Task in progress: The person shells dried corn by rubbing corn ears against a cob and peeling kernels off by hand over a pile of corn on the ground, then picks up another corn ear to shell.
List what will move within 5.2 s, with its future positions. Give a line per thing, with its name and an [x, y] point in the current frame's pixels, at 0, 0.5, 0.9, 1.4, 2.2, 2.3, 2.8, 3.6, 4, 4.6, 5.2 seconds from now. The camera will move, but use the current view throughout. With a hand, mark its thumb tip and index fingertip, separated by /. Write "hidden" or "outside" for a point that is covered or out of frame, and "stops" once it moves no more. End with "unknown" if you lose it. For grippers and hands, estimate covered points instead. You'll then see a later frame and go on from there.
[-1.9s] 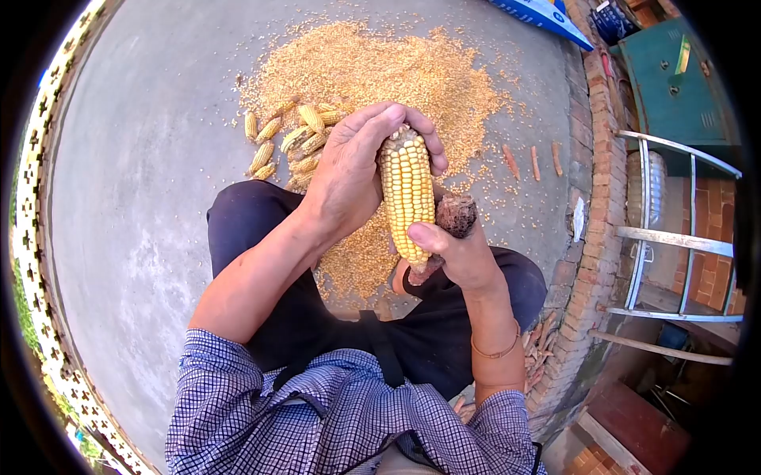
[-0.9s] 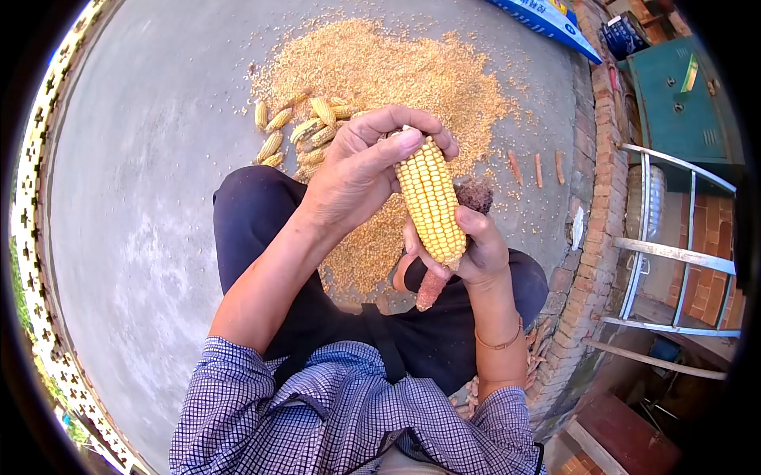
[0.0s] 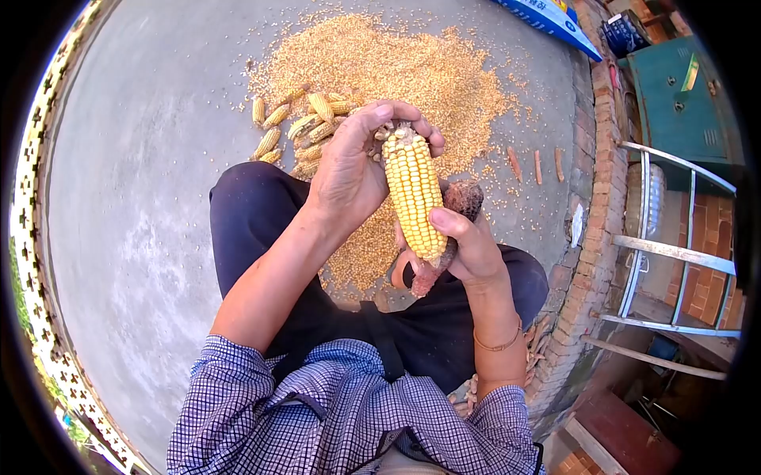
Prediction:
yellow corn ear: [414, 194] [414, 200] [419, 196] [449, 245] [477, 308] [473, 325] [519, 391] [546, 364] [542, 260] [489, 143] [480, 156]
bare reddish corn cob: [446, 237] [450, 239] [452, 244] [450, 300] [495, 351] [483, 353] [500, 402] [525, 382] [530, 326] [510, 192] [509, 207]
left hand: [388, 108]/[416, 113] [404, 117]/[427, 126] [385, 104]/[419, 120] [425, 161]/[462, 164] [492, 200]/[505, 224] [478, 177]/[484, 189] [559, 304]/[560, 309] [575, 383]/[604, 324] [551, 246]/[547, 190] [435, 107]/[472, 114] [430, 101]/[464, 119]
right hand: [430, 214]/[407, 186] [428, 212]/[408, 196] [447, 203]/[405, 193] [486, 250]/[416, 228] [496, 341]/[469, 316] [477, 362]/[458, 316] [508, 434]/[497, 377] [543, 376]/[517, 333] [565, 300]/[571, 260] [534, 138]/[527, 121] [518, 158]/[530, 143]

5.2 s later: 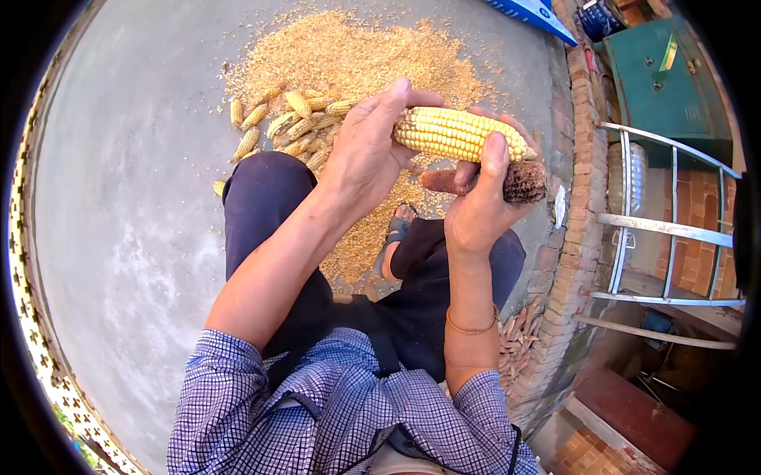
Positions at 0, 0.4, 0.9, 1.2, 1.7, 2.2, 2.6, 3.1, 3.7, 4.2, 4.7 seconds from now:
yellow corn ear: [458, 134] [452, 141] [458, 136] [459, 134] [457, 137] [457, 135] [459, 140] [453, 128] [450, 125] [437, 121] [423, 135]
bare reddish corn cob: [490, 182] [482, 191] [478, 183] [474, 182] [477, 186] [472, 187] [476, 196] [464, 187] [453, 197] [464, 201] [455, 213]
left hand: [407, 85]/[440, 101] [405, 93]/[434, 106] [403, 81]/[438, 99] [425, 101]/[446, 104] [406, 92]/[436, 101] [417, 97]/[439, 103] [411, 92]/[439, 98] [387, 76]/[430, 82] [417, 86]/[443, 78] [397, 68]/[429, 72] [384, 64]/[412, 78]
right hand: [495, 134]/[506, 119] [470, 142]/[493, 126] [505, 132]/[499, 124] [500, 127]/[494, 127] [487, 133]/[500, 123] [486, 137]/[504, 128] [468, 146]/[502, 136] [509, 141]/[493, 121] [499, 141]/[482, 134] [464, 149]/[468, 131] [425, 178]/[463, 148]

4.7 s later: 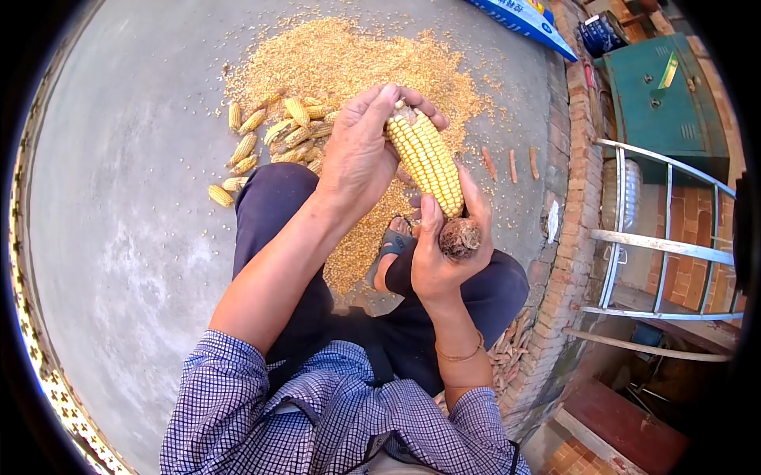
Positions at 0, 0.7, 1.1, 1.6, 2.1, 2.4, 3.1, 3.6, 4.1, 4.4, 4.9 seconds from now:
yellow corn ear: [426, 159] [437, 159] [425, 163] [441, 155] [437, 151] [440, 153] [439, 156] [444, 155] [461, 176] [468, 195] [463, 204]
bare reddish corn cob: [453, 237] [462, 238] [448, 241] [454, 235] [442, 235] [440, 236] [438, 239] [437, 239] [445, 265] [447, 278] [451, 282]
left hand: [391, 85]/[418, 100] [421, 101]/[436, 95] [399, 92]/[421, 100] [383, 81]/[425, 89] [392, 88]/[438, 96] [401, 90]/[442, 98] [424, 104]/[443, 96] [430, 98]/[449, 88] [453, 122]/[471, 109] [467, 137]/[480, 138] [453, 127]/[465, 143]
right hand: [425, 201]/[465, 174] [435, 200]/[474, 177] [431, 206]/[456, 177] [456, 204]/[478, 175] [474, 188]/[463, 162] [481, 183]/[460, 165] [470, 186]/[460, 180] [465, 187]/[460, 173] [485, 213]/[471, 198] [483, 230]/[473, 218] [473, 237]/[472, 222]

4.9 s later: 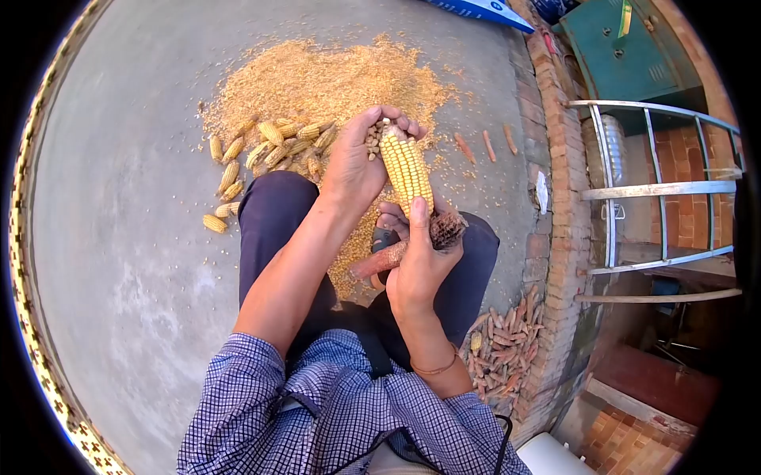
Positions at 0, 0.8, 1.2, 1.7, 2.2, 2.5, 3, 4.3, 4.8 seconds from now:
yellow corn ear: [405, 171] [457, 289] [511, 232] [417, 171] [368, 160] [364, 163] [360, 179] [371, 172] [362, 172]
bare reddish corn cob: [411, 247] [489, 347] [486, 314] [415, 247] [380, 224] [380, 226] [383, 227] [384, 241] [382, 228]
left hand: [380, 106]/[394, 117] [580, 285]/[574, 284] [543, 169]/[563, 182] [443, 201]/[453, 123] [396, 167]/[385, 111] [396, 148]/[393, 106] [355, 108]/[384, 121] [353, 99]/[394, 96] [346, 102]/[386, 107]
right hand: [421, 198]/[421, 188] [493, 325]/[472, 271] [532, 269]/[512, 245] [451, 189]/[419, 172] [393, 183]/[369, 156] [394, 188]/[361, 173] [376, 197]/[351, 178] [398, 192]/[366, 175] [375, 200]/[361, 178]

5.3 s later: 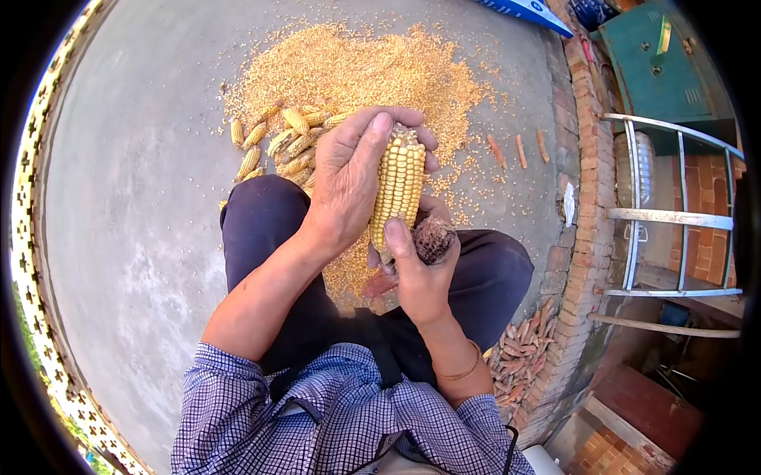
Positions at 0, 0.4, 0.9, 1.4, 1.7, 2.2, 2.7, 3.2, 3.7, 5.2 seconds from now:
yellow corn ear: [398, 190] [410, 184] [399, 187] [410, 183] [413, 180] [415, 177] [409, 178] [412, 180] [409, 184] [418, 186]
bare reddish corn cob: [419, 249] [426, 248] [424, 253] [410, 263] [407, 261] [437, 245] [435, 243] [431, 246] [436, 251] [429, 256]
left hand: [384, 112]/[419, 120] [400, 117]/[430, 119] [374, 104]/[426, 120] [355, 99]/[414, 112] [356, 99]/[415, 109] [360, 98]/[407, 102] [378, 115]/[416, 105] [388, 111]/[425, 106] [392, 114]/[426, 117] [392, 114]/[432, 115]
right hand: [387, 222]/[396, 203] [384, 226]/[409, 197] [385, 237]/[410, 180] [455, 203]/[399, 183] [456, 201]/[401, 180] [424, 222]/[433, 177] [418, 221]/[425, 176] [426, 215]/[420, 181] [405, 224]/[424, 187] [444, 214]/[424, 187]

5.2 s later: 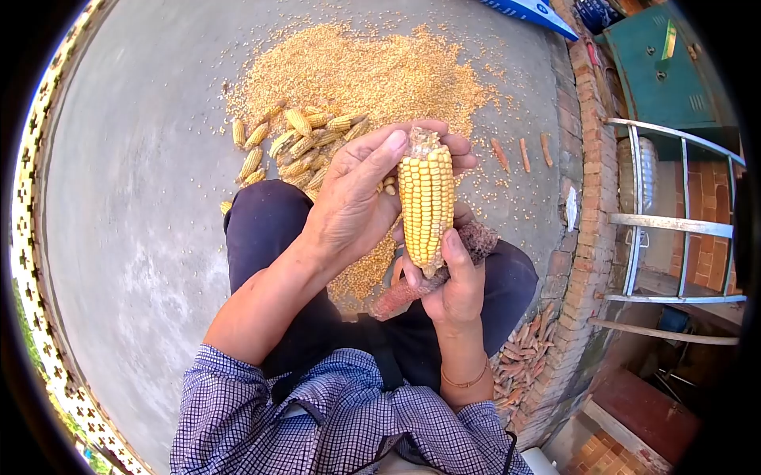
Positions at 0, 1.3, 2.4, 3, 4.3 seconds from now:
yellow corn ear: [426, 201] [412, 203] [412, 208] [424, 197] [424, 198]
bare reddish corn cob: [435, 271] [443, 268] [419, 278] [461, 266] [443, 273]
left hand: [401, 128]/[442, 127] [407, 133]/[435, 131] [406, 130]/[436, 140] [386, 117]/[436, 122] [388, 122]/[434, 124]
right hand: [451, 230]/[431, 200] [400, 251]/[426, 193] [390, 250]/[441, 191] [421, 244]/[452, 186] [417, 245]/[453, 194]

